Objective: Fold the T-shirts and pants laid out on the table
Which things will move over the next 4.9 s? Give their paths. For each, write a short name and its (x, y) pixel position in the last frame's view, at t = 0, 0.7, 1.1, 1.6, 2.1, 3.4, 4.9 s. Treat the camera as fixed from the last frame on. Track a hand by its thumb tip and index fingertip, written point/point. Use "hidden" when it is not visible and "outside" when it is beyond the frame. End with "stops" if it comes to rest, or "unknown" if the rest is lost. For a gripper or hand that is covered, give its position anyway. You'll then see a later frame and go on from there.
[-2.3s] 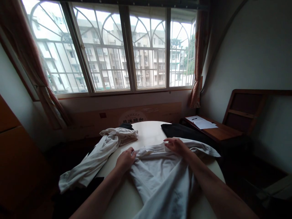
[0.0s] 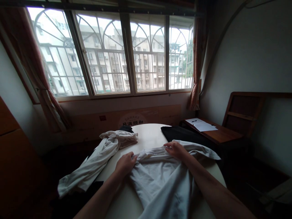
right hand: (166, 148)/(163, 146) (166, 149)/(163, 147) (166, 149)/(163, 147) (166, 149)/(163, 146) (166, 148)/(164, 146) (166, 148)/(164, 146) (172, 150)/(166, 145)

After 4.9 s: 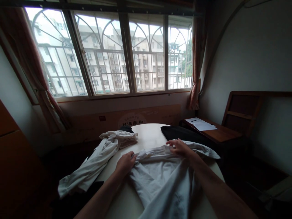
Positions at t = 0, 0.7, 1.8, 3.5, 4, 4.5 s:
white short-sleeved T-shirt: (166, 180) (162, 171) (160, 161) (163, 159) (163, 161) (163, 166)
left hand: (136, 156)/(135, 159) (130, 134)/(130, 137) (136, 133)/(136, 132) (157, 185)/(158, 178) (156, 185)/(158, 179) (158, 182)/(160, 176)
right hand: (172, 150)/(166, 145) (169, 130)/(168, 132) (161, 128)/(162, 126) unknown

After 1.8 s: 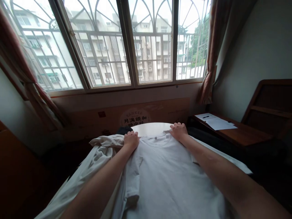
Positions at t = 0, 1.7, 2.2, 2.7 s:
white short-sleeved T-shirt: (171, 179) (180, 191) (179, 194) (178, 197)
left hand: (138, 137)/(137, 136) outside outside outside

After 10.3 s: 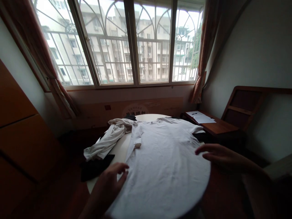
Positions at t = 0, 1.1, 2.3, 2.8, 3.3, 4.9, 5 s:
white short-sleeved T-shirt: (164, 163) (165, 148) (164, 147) (164, 147) (165, 147) (161, 158) (161, 158)
left hand: (125, 175)/(128, 172) (121, 126)/(123, 125) (118, 133)/(119, 134) (104, 131)/(104, 131) (113, 133)/(110, 131) unknown
right hand: (202, 157)/(196, 154) (147, 124)/(147, 124) (135, 135)/(132, 132) (134, 135)/(134, 130) (134, 135)/(135, 131) (154, 144)/(151, 139) (154, 145)/(152, 140)

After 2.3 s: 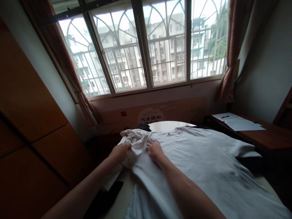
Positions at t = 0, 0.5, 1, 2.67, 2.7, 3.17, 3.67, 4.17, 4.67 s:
white short-sleeved T-shirt: (189, 173) (189, 172) (190, 173) (186, 191) (186, 192) (183, 195) (183, 191) (179, 181) (176, 171)
left hand: (129, 150)/(130, 151) (115, 147)/(114, 146) (122, 150)/(121, 145) unknown
right hand: (150, 150)/(146, 147) (148, 151)/(149, 143) (148, 151)/(149, 144) (174, 169)/(170, 159) (175, 169)/(171, 160) (175, 172)/(172, 161) (175, 170)/(172, 160) (186, 164)/(184, 152) (184, 164)/(182, 154)

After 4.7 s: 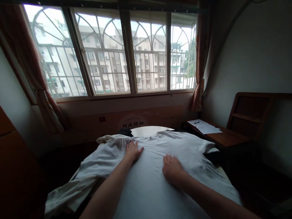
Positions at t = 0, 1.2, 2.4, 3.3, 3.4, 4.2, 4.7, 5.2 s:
left hand: (143, 147)/(137, 142) (143, 141)/(140, 139) (149, 141)/(147, 136) (145, 136)/(144, 138) (144, 136)/(144, 138) (142, 141)/(142, 140) (141, 173)/(137, 162) (127, 168)/(131, 162)
right hand: (165, 167)/(163, 158) (161, 137)/(162, 133) (153, 138)/(155, 134) (157, 129)/(159, 125) (157, 130)/(158, 126) (158, 136)/(153, 134) (154, 135)/(150, 133) (141, 139)/(137, 137)

